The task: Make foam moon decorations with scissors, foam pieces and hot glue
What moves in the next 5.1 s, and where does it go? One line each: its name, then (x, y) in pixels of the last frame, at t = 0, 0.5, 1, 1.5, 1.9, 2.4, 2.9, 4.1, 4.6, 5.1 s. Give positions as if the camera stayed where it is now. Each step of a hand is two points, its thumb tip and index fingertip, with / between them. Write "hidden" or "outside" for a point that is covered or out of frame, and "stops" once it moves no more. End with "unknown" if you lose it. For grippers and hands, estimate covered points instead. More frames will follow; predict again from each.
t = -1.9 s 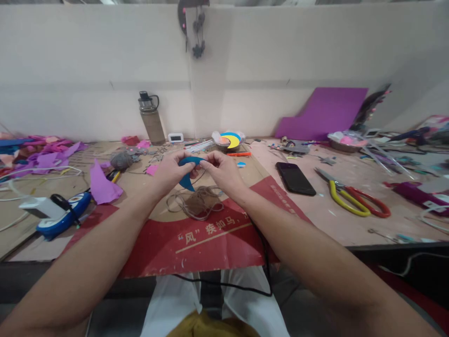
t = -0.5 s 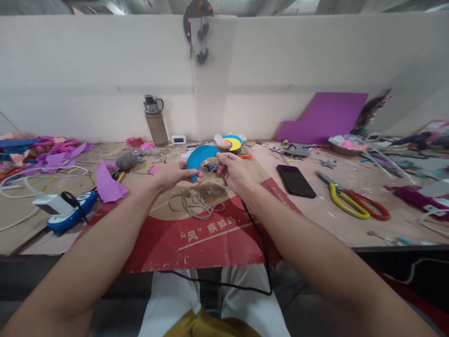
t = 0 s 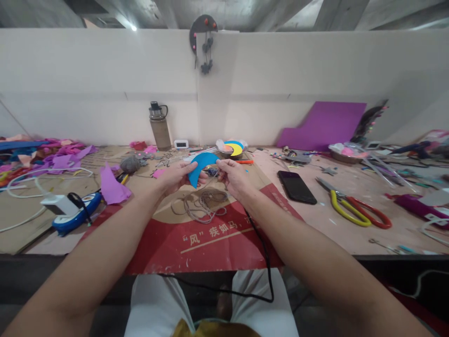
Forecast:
blue foam crescent moon: (199, 163) (195, 165) (195, 166) (194, 171) (189, 180) (187, 177) (185, 179) hidden (182, 180) (182, 181)
left hand: (198, 163)/(203, 171) (190, 152)/(204, 165) (184, 148)/(204, 166) (195, 159)/(204, 167) (203, 171)/(204, 172) (202, 167)/(200, 168) (203, 167)/(200, 169) unknown
right hand: (215, 159)/(221, 167) (212, 162)/(219, 169) (212, 162)/(218, 169) (208, 165)/(214, 171) (205, 170)/(210, 174) (200, 172)/(206, 169) (206, 169)/(208, 172) unknown

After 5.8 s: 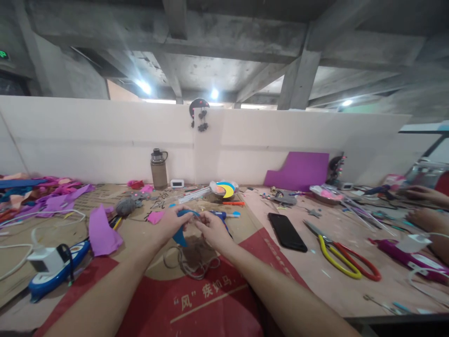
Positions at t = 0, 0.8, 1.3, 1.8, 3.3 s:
blue foam crescent moon: (180, 229) (176, 224) (177, 219) (181, 225) (175, 221)
blue hot glue gun: (220, 216) (220, 216) (219, 220) (218, 218) (218, 206)
left hand: (195, 213)/(192, 215) (191, 207)/(187, 209) (189, 204)/(185, 205) (194, 208)/(190, 208) (185, 202)/(181, 204)
right hand: (193, 221)/(195, 222) (204, 219)/(200, 225) (220, 208)/(219, 217) (220, 224)/(221, 224) (216, 217)/(214, 207)

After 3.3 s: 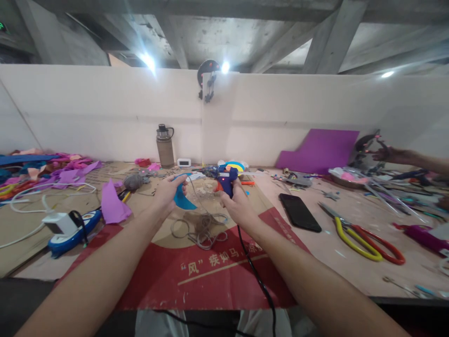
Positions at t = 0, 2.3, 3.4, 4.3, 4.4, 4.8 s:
blue foam crescent moon: (180, 195) (183, 195) (183, 194) (190, 197) stops
blue hot glue gun: (225, 180) (231, 197) stops
scissors with yellow and red handles: (356, 235) (372, 205) (230, 201) (223, 209) stops
left hand: (189, 176)/(186, 178) (196, 178)/(192, 180) (192, 175)/(189, 179) (198, 177)/(197, 175) stops
right hand: (222, 192)/(221, 182) (346, 218)/(357, 204) (218, 195)/(218, 196) (209, 203)/(211, 206) stops

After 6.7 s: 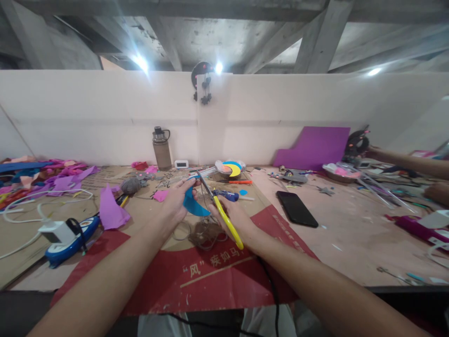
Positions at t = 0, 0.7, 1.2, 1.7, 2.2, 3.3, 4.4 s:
blue hot glue gun: (229, 196) (229, 196) (229, 196) (229, 196) (228, 194) (226, 182) (223, 185)
scissors with yellow and red handles: (221, 212) (257, 214) (273, 215) (271, 222) (278, 217) stops
left hand: (197, 180)/(196, 179) (193, 179)/(189, 181) (196, 181)/(192, 184) stops

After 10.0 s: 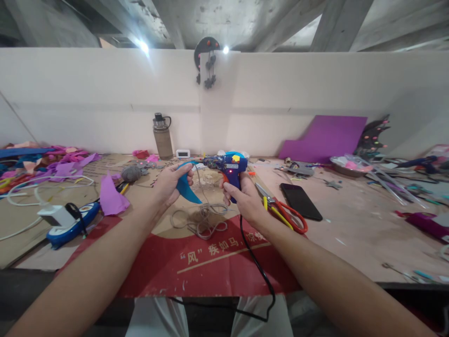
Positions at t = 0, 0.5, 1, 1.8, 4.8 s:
blue foam crescent moon: (183, 185) (182, 185) (182, 184) (184, 186) (174, 172)

